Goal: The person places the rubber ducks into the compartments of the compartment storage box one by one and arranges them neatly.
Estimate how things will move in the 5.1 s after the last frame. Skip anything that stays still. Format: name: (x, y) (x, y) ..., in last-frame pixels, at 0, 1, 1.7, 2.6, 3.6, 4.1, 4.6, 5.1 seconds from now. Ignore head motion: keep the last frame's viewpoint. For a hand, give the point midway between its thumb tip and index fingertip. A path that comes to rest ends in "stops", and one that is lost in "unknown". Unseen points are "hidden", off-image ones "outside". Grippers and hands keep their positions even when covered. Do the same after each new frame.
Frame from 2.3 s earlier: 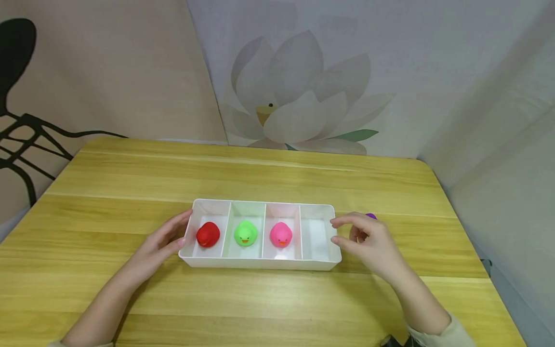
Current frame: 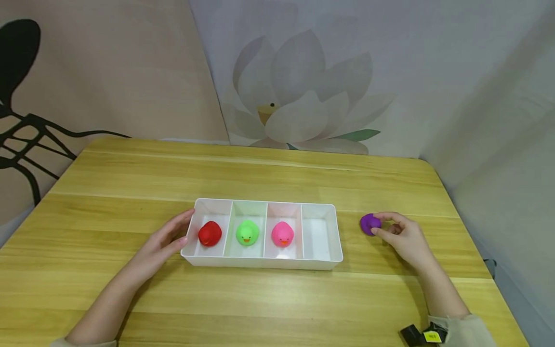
purple rubber duck: (370, 225) (369, 221) (360, 218) (332, 223) (319, 229) (317, 232) (316, 234) (315, 237)
right hand: (368, 223) (368, 222) (359, 221) (330, 226) (315, 231) (314, 234) stops

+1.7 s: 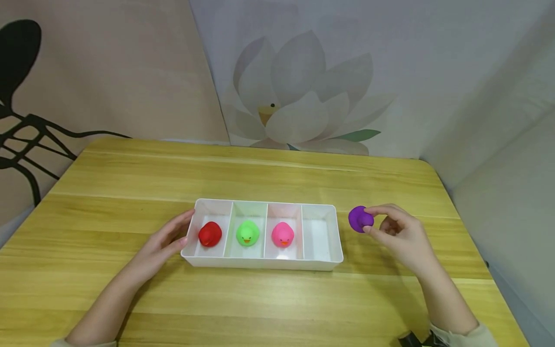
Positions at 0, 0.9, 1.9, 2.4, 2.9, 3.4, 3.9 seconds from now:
purple rubber duck: (361, 219) (332, 224) (319, 229) (317, 232) (316, 235) stops
right hand: (360, 221) (331, 226) (316, 231) (314, 235) (313, 237) stops

